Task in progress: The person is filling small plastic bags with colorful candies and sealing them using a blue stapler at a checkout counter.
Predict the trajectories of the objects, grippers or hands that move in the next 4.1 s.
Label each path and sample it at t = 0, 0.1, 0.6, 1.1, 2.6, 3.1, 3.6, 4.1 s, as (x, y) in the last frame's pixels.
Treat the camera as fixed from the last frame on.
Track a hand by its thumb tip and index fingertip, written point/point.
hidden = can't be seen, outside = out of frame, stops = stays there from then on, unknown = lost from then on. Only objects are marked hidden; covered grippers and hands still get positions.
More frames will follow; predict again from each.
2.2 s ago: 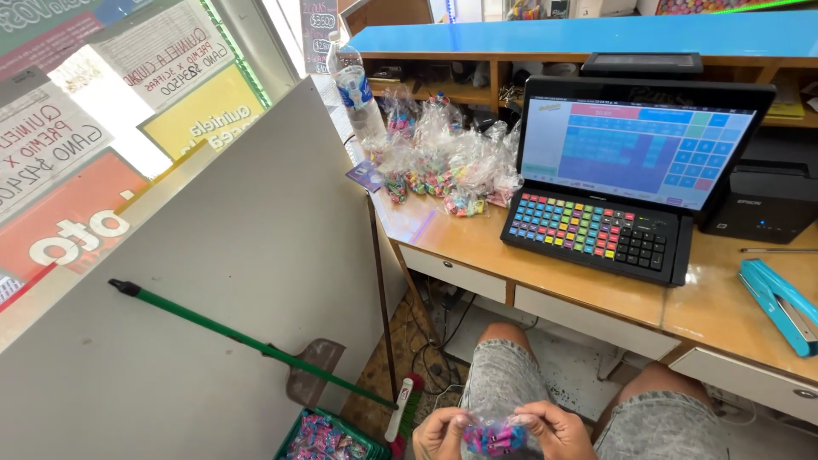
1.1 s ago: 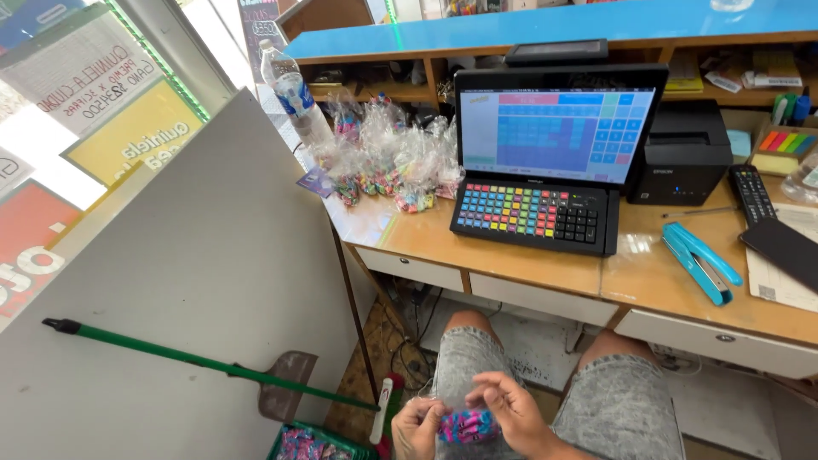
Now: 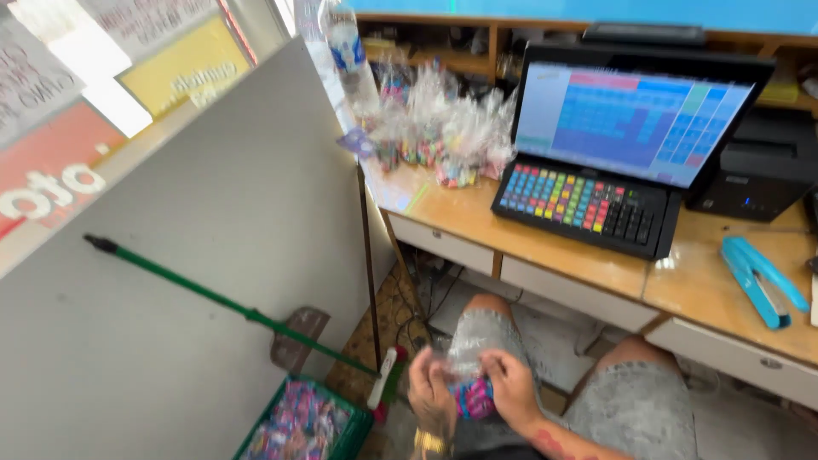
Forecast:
clear bag of pink and blue candies: (472, 394) (470, 395) (471, 388) (476, 394) (491, 409) (477, 413) (481, 409) (483, 420)
left hand: (433, 365)/(427, 348) (425, 362)/(419, 350) (434, 358)/(438, 355) (452, 391)/(446, 366) (490, 409)/(471, 409) (479, 417)/(448, 409) (474, 411)/(469, 407) (478, 415)/(463, 424)
right hand: (487, 356)/(478, 364) (491, 355)/(483, 359) (494, 350)/(500, 338) (502, 387)/(499, 352) (511, 404)/(502, 402) (517, 413)/(500, 406) (489, 414)/(488, 387) (474, 403)/(466, 356)

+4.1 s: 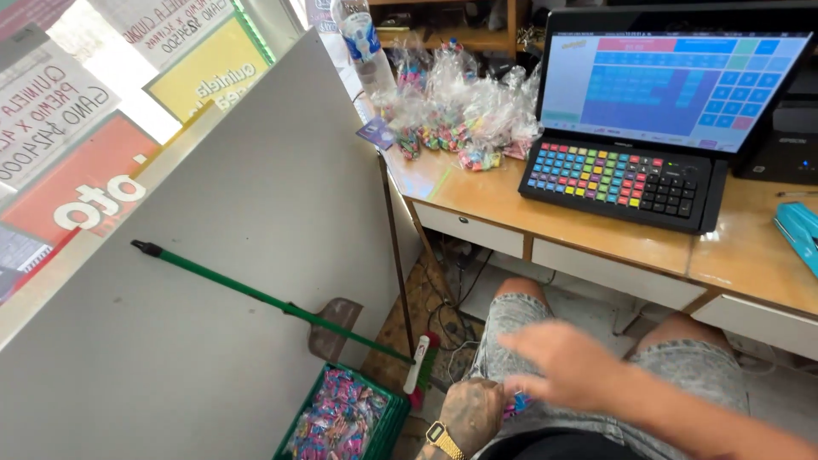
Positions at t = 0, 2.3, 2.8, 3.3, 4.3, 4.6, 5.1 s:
clear bag of pink and blue candies: (515, 404) hidden (522, 407) (528, 393) (519, 395) (519, 394) (519, 388)
blue stapler: (801, 235) (800, 251) outside (578, 374) (547, 394) (555, 379) (547, 379)
right hand: (504, 387)/(494, 341) (790, 265)/outside (800, 266)/(814, 246) (550, 382)/(548, 354) (548, 401)/(539, 372) (574, 382)/(557, 360) (575, 387)/(555, 360)

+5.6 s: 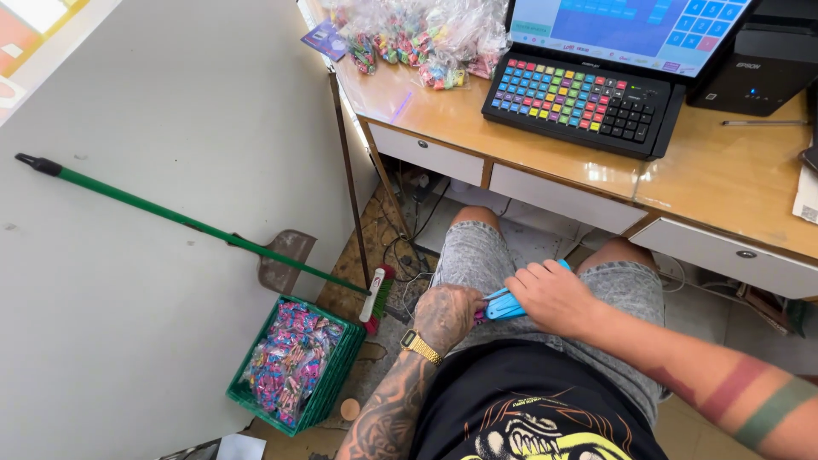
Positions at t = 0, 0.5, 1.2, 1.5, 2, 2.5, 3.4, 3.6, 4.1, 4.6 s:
blue stapler: (516, 299) (509, 301) (509, 295) (491, 282) (482, 300) (494, 296) (723, 199) (728, 177) (505, 284) (498, 299)
left hand: (486, 302)/(481, 305) (484, 304)/(471, 313) (452, 299)/(453, 295) (456, 297)/(457, 294) (460, 298)/(460, 295) (464, 299)/(465, 297) (461, 301)/(463, 300) (459, 301)/(462, 302) (459, 298)/(461, 292) (462, 298)/(461, 293)
right hand: (533, 298)/(521, 285) (505, 308)/(496, 286) (512, 306)/(501, 283) (511, 302)/(496, 269) (504, 314)/(490, 283) (520, 310)/(507, 278) (719, 198)/(741, 197) (720, 181)/(733, 188) (514, 294)/(493, 270) (504, 307)/(497, 288)

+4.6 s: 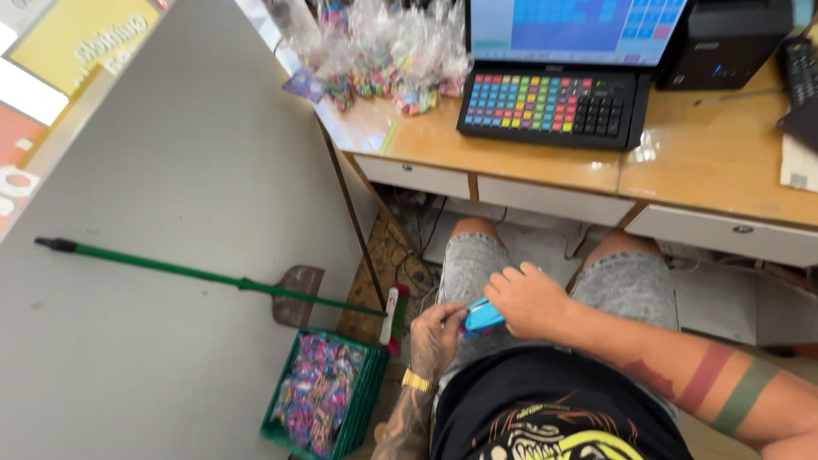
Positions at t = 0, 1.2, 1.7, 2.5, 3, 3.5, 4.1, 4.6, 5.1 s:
clear bag of pink and blue candies: (476, 330) (465, 300) (323, 417) hidden hidden hidden hidden hidden hidden
blue stapler: (486, 314) (618, 304) (598, 292) (698, 230) (709, 192) (729, 123) (729, 123) (729, 123) hidden
clear bag of multicolored candies: (339, 92) (339, 92) (339, 92) (331, 70) (371, 294) (449, 310) (493, 308) (474, 297) (460, 311)
left hand: (464, 313)/(463, 308) (472, 310)/(463, 297) (320, 408)/(324, 414) (301, 47)/(305, 49) (344, 281)/(352, 274) (423, 308)/(424, 299) (455, 291)/(453, 293) (436, 295)/(434, 289) (427, 309)/(422, 307)
right hand: (509, 316)/(499, 298) (608, 310)/(604, 294) (605, 302)/(599, 294) (690, 215)/(691, 206) (664, 205)/(673, 193) (468, 306)/(460, 296) (510, 284)/(503, 280) (503, 286)/(498, 279) (500, 296)/(497, 290)

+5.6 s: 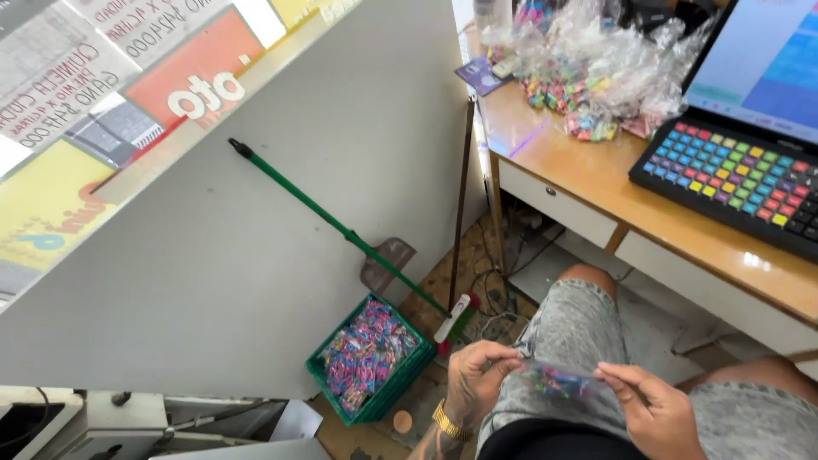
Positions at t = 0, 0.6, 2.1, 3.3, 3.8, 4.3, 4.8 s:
clear bag of multicolored candies: (556, 381) (553, 368) (550, 349) (556, 357) (552, 360) (563, 363) (553, 359)
left hand: (521, 353)/(520, 351) (523, 347)/(526, 347) (528, 336)/(530, 326) (519, 340)/(509, 326) (526, 340)/(515, 321) (545, 362)/(533, 348) (522, 349)/(505, 334)
right hand: (609, 376)/(600, 364) (598, 358)/(583, 353) (576, 348)/(573, 322) (599, 340)/(604, 337) (586, 356)/(580, 349) (590, 357)/(582, 358) (593, 366)/(583, 362)

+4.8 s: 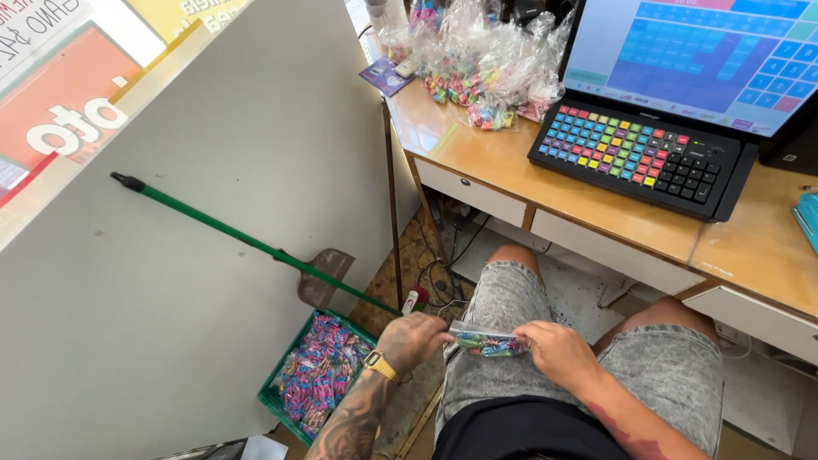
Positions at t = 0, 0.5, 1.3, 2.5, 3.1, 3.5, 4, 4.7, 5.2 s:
blue stapler: (808, 220) (808, 220) hidden hidden hidden outside (546, 339) (545, 350) (659, 294)
clear bag of multicolored candies: (489, 342) (511, 340) (509, 333) (490, 353) (509, 346) (510, 345) (516, 347) (499, 349) (517, 348)
left hand: (458, 340)/(442, 328) (519, 349)/(490, 341) (513, 351)/(489, 339) (474, 355)/(469, 304) (510, 347)/(489, 354) (507, 344)/(489, 351) (516, 349)/(499, 349) (481, 354)/(463, 350) (514, 342)/(495, 360)
right hand: (524, 341)/(516, 339) (515, 342)/(512, 337) (513, 342)/(503, 322) (510, 351)/(505, 347) unknown

